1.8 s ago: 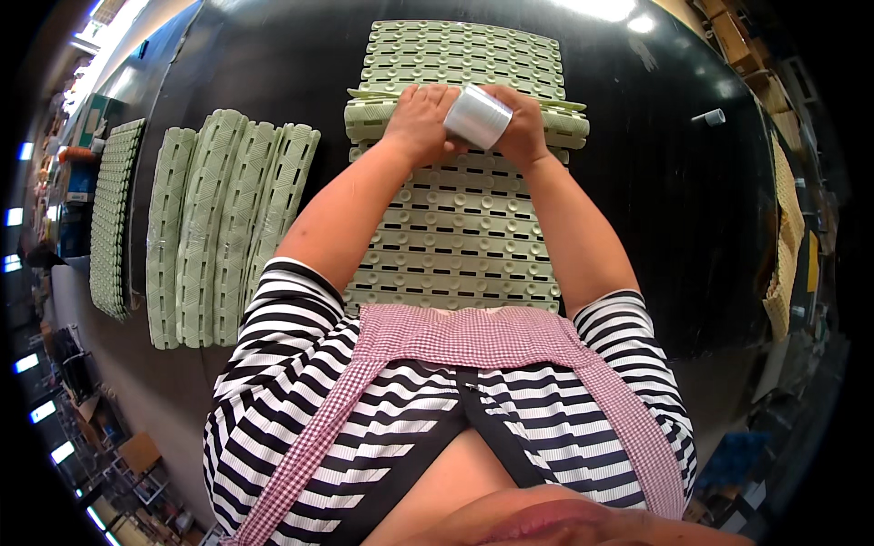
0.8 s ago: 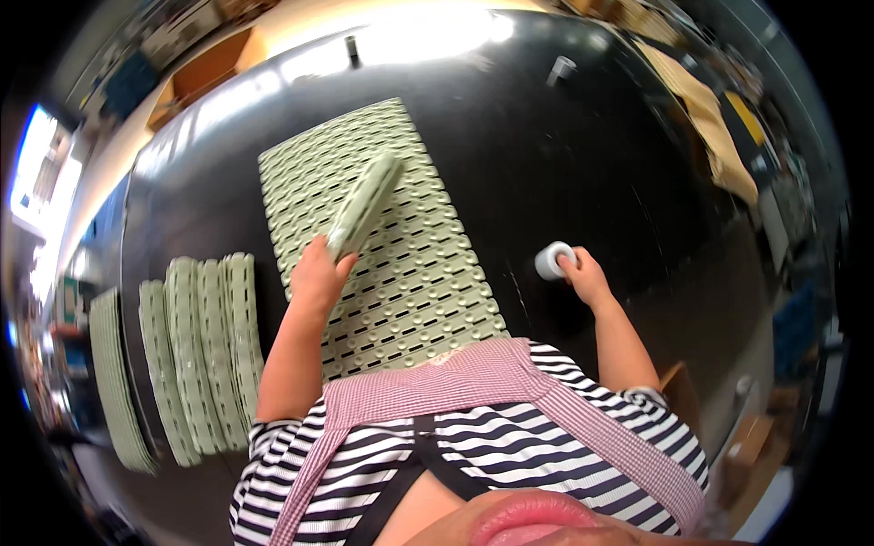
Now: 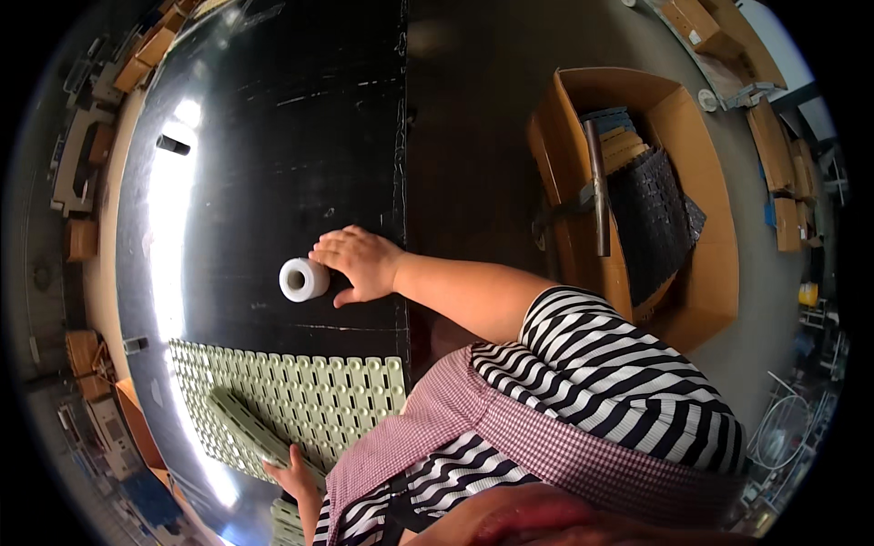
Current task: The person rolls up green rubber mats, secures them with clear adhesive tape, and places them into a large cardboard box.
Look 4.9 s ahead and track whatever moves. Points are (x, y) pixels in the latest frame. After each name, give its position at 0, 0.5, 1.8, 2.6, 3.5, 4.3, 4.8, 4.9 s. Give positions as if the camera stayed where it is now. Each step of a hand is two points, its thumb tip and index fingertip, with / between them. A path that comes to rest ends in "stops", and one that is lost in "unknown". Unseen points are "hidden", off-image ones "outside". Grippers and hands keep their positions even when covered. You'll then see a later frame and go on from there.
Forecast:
green rubber mat: (284, 457) (282, 450) (280, 440) (279, 438) (274, 443) (278, 446) outside outside
left hand: (291, 448)/(263, 456) (292, 447)/(262, 455) (297, 438)/(265, 449) (296, 439)/(266, 450) (290, 444)/(261, 454) (295, 441)/(258, 445) outside outside
right hand: (339, 303)/(314, 253) (338, 295)/(315, 251) (344, 278)/(321, 240) (343, 278)/(321, 241) (330, 303)/(307, 255) (335, 259)/(320, 238) (350, 233)/(331, 199) (350, 236)/(332, 202)

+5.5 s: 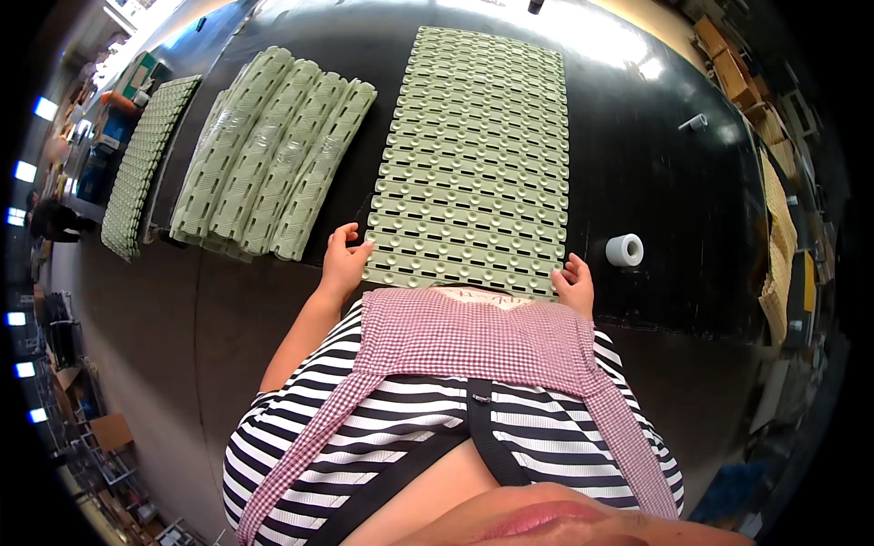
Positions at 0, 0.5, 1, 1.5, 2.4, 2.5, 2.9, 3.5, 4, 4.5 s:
green rubber mat: (478, 150) (470, 144) (478, 121) (471, 165) (468, 172) (469, 172) (473, 163) (477, 129) stops
left hand: (372, 243)/(357, 226) (386, 237)/(387, 231) (433, 219)/(424, 188) (415, 245)/(423, 227) (417, 235)/(415, 224) (417, 235)/(414, 224) (419, 203)/(419, 198) (465, 172)/(450, 135) (475, 137)/(470, 122) (396, 138)/(395, 131)
right hand: (553, 273)/(572, 256) (559, 263)/(548, 261) (521, 224)/(529, 197) (512, 260)/(509, 239) (513, 256)/(517, 244) (514, 258)/(517, 245) (524, 231)/(524, 224) (511, 179)/(521, 148) (505, 189)/(514, 153) (545, 174)/(549, 158)

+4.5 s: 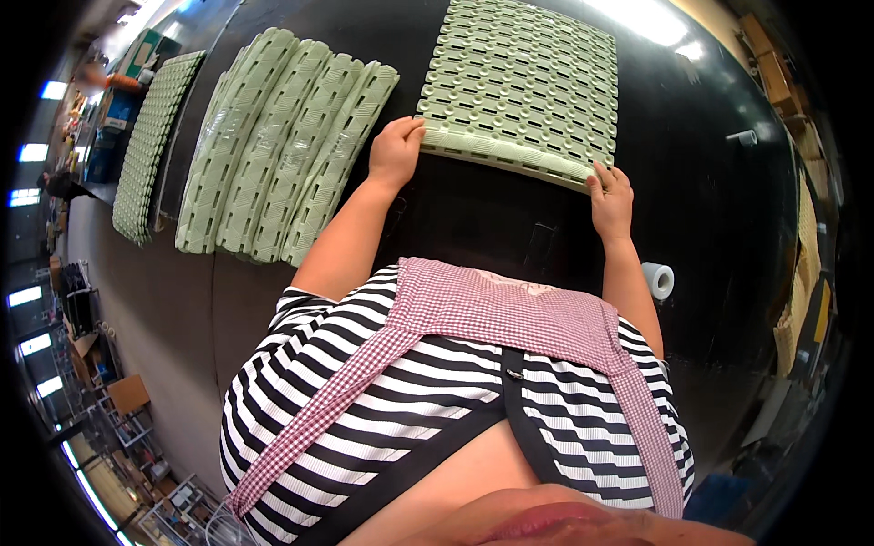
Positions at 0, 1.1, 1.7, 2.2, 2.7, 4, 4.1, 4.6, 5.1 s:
green rubber mat: (516, 109) (522, 107) (530, 72) (526, 141) (520, 153) (511, 225) (507, 227) (520, 218) (512, 218)
roll of clear tape: (657, 281) (657, 281) (657, 281) (657, 281) (657, 281) (657, 281) (657, 281) (657, 281) (644, 237)
left hand: (424, 130)/(423, 120) (480, 131)/(480, 111) (534, 94)/(525, 73) (499, 182)/(511, 150) (519, 211)/(533, 177) (489, 245)/(526, 221) (489, 248)/(526, 221) (493, 252)/(525, 204) (493, 251)/(521, 203)
right hand: (587, 180)/(593, 162) (536, 180)/(547, 144) (545, 126)/(557, 90) (539, 199)/(548, 162) (554, 150)/(565, 125) (562, 257)/(570, 221) (560, 258)/(572, 226) (637, 239)/(645, 213) (638, 227)/(634, 214)

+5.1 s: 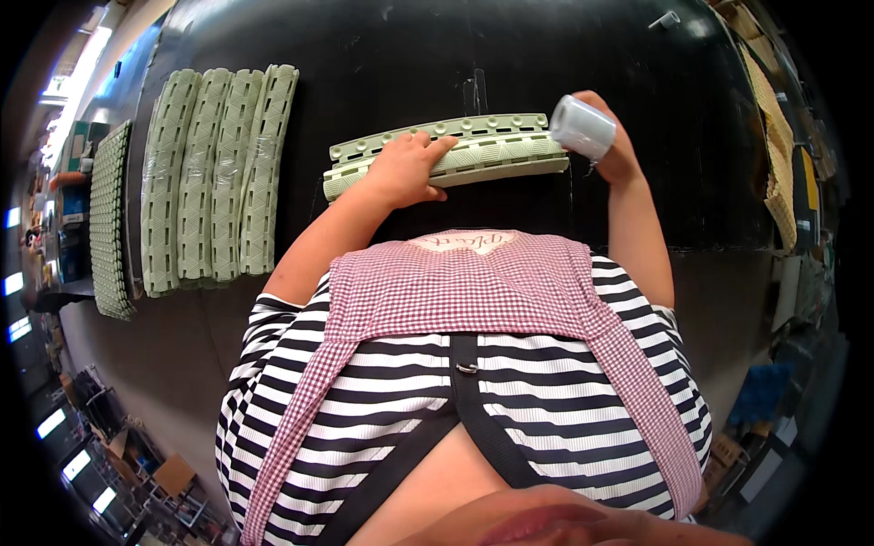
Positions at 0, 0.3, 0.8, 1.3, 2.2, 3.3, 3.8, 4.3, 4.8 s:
green rubber mat: (448, 158) (451, 157) (454, 167) (448, 159) (422, 72) (430, 73) (424, 34) (421, 38) (139, 140)
roll of clear tape: (583, 128) (465, 136) (470, 209) (449, 134) (420, 49) (445, 41) (426, 42) (546, 111) (599, 168)
left hand: (440, 196)/(452, 141) (459, 176)/(439, 115) (461, 130)/(456, 126) (418, 156)/(415, 139) (389, 72)/(394, 61) (434, 94)/(431, 79) (414, 56)/(410, 30) (432, 61)/(411, 39) (158, 140)/(114, 139)
right hand: (575, 122)/(567, 113) (458, 126)/(458, 129) (456, 187)/(467, 118) (445, 128)/(438, 106) (418, 57)/(418, 52) (452, 47)/(446, 42) (431, 46)/(424, 39) (558, 130)/(547, 121) (614, 165)/(606, 161)

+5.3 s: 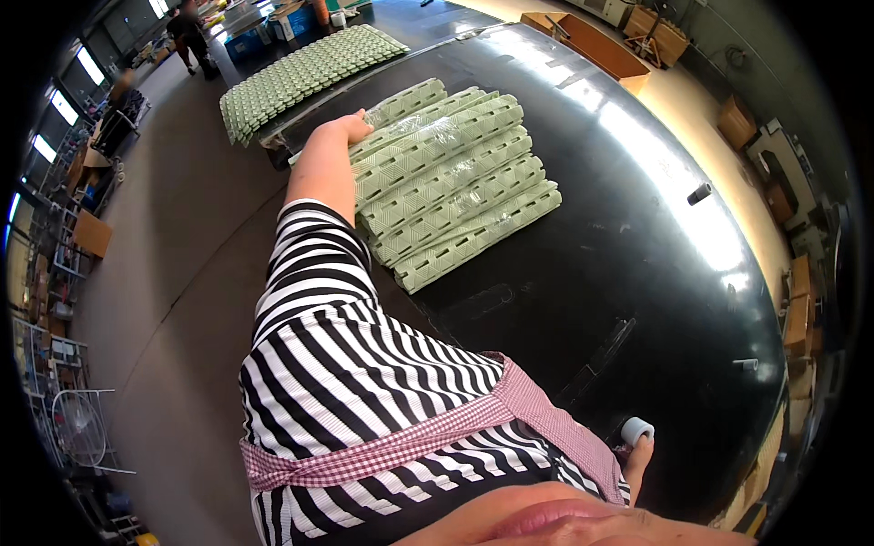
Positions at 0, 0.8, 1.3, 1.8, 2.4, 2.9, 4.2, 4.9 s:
green rubber mat: (371, 120) (424, 198) hidden hidden hidden hidden hidden hidden
roll of clear tape: (636, 431) (641, 444) (641, 444) (641, 444) (641, 444) (654, 468) hidden hidden
left hand: (377, 129)/(368, 109) (563, 311)/(598, 309) outside outside (618, 468)/(652, 468) (640, 461)/(668, 451) outside outside
right hand: (644, 435)/(640, 428) (623, 472)/(630, 470) (589, 493)/(606, 492) outside outside outside (392, 545)/(376, 536) (383, 544)/(377, 531)

